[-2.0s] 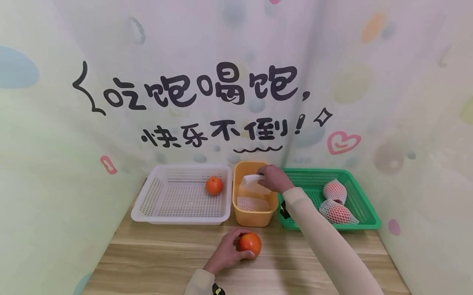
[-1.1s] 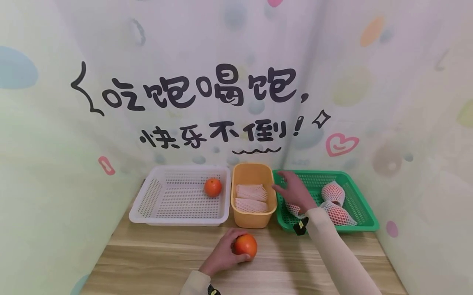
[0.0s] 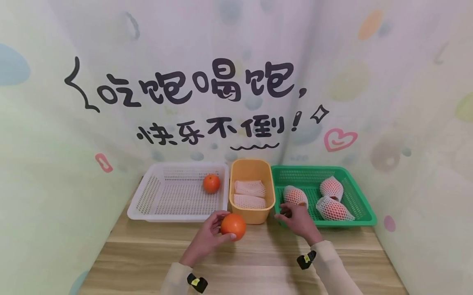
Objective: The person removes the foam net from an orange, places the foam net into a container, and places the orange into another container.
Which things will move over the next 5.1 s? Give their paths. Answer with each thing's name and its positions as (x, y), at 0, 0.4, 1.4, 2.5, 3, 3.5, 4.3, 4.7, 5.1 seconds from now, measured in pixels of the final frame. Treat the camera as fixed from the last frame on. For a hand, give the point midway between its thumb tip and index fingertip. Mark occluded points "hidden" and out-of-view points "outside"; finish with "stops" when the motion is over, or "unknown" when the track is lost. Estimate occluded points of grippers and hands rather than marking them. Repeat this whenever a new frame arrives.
orange: (233, 227) (221, 210) (189, 178) (194, 183) stops
left hand: (232, 223) (218, 206) (189, 173) (197, 182) (197, 180) (199, 174) (208, 179) (213, 193) (220, 210)
right hand: (277, 211) (277, 212) (277, 212) (277, 212) (276, 212) (276, 212) (277, 213) (277, 211) (284, 203)

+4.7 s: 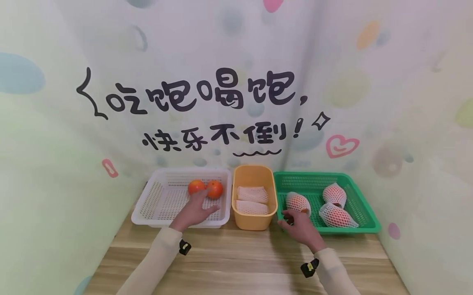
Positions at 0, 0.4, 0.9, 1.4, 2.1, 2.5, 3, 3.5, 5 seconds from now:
orange: (299, 205) (299, 205) (299, 205) (299, 205) (298, 207) (298, 208) (297, 210) (297, 209) (270, 222)
white foam net: (298, 203) (298, 203) (298, 203) (298, 203) (296, 206) (297, 208) (296, 210) (296, 207) (269, 219)
left hand: (215, 197) (222, 215) (222, 222) (221, 222) (222, 222) (222, 222) (221, 223) (221, 223) (234, 220)
right hand: (279, 217) (286, 208) (301, 196) (298, 191) (295, 206) (296, 205) (295, 204) (296, 202) (272, 219)

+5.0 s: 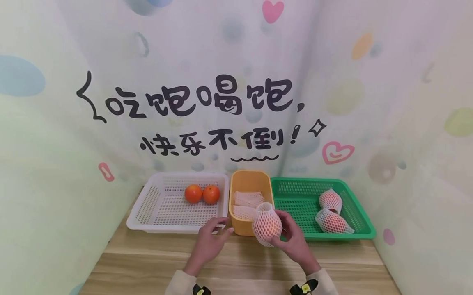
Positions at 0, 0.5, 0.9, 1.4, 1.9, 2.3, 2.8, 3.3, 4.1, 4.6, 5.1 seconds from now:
orange: (268, 226) (251, 245) (247, 254) (248, 256) (248, 257) (247, 258) (249, 257) (247, 257) (247, 255) (246, 257) (242, 257)
white foam net: (266, 224) (250, 243) (246, 253) (248, 255) (248, 256) (247, 254) (250, 254) (248, 255) stops
left hand: (231, 224) (241, 236) (244, 246) (247, 251) (246, 251) (244, 250) (245, 245) (248, 252) (245, 247) (241, 249) (248, 250)
right hand: (269, 223) (253, 243) (247, 251) (248, 250) (248, 251) (249, 249) (248, 248) (248, 250) (247, 248) (250, 248) (250, 245)

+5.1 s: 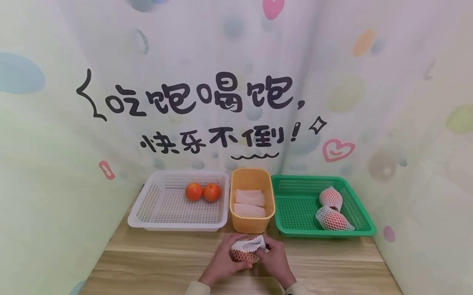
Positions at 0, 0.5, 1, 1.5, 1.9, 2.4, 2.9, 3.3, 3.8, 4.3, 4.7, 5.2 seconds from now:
orange: (243, 254) (245, 255) (245, 252) (244, 252) (244, 253) (244, 252) (240, 252) (233, 243) (209, 219) (190, 202) (182, 197) (176, 189)
white foam net: (248, 249) (250, 239) (258, 207) (250, 202) (248, 205) stops
left hand: (249, 248) (246, 250) (247, 252) (247, 251) (247, 251) (247, 251) (242, 249) (234, 240) (210, 217) (190, 199) (182, 193) (175, 185)
right hand: (251, 243) (252, 232) (260, 204) (253, 196) (250, 203) (251, 202) (255, 200) (253, 204) (243, 212) (223, 223) (214, 227) (213, 225)

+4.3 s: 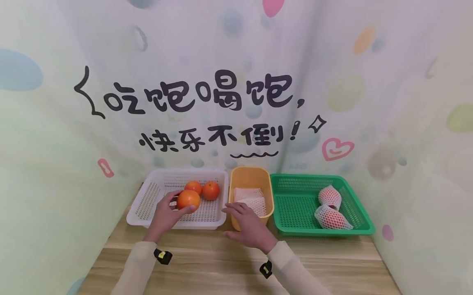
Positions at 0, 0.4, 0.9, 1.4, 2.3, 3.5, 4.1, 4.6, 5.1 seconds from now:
orange: (188, 201) (181, 196) (175, 187) (172, 186) (176, 189) (169, 193) stops
left hand: (188, 198) (181, 192) (174, 184) (172, 183) (178, 189) (184, 174) (191, 182) (200, 194) (214, 218)
right hand: (222, 221) (213, 226) (212, 223) (212, 223) (213, 223) (213, 223) (212, 224) (208, 231) (228, 226)

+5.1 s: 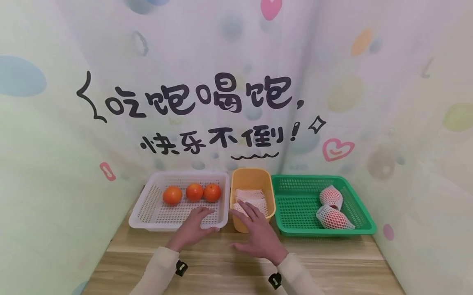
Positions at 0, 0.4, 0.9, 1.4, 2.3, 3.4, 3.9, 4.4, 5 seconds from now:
orange wrapped in foam net: (334, 218) (334, 218) (334, 218) (333, 217) (332, 215) (336, 218) (328, 213) (317, 207) (299, 210)
right hand: (230, 227) (250, 216) (278, 202) (301, 201) (327, 215) (332, 213) (324, 210) (313, 205) (296, 207)

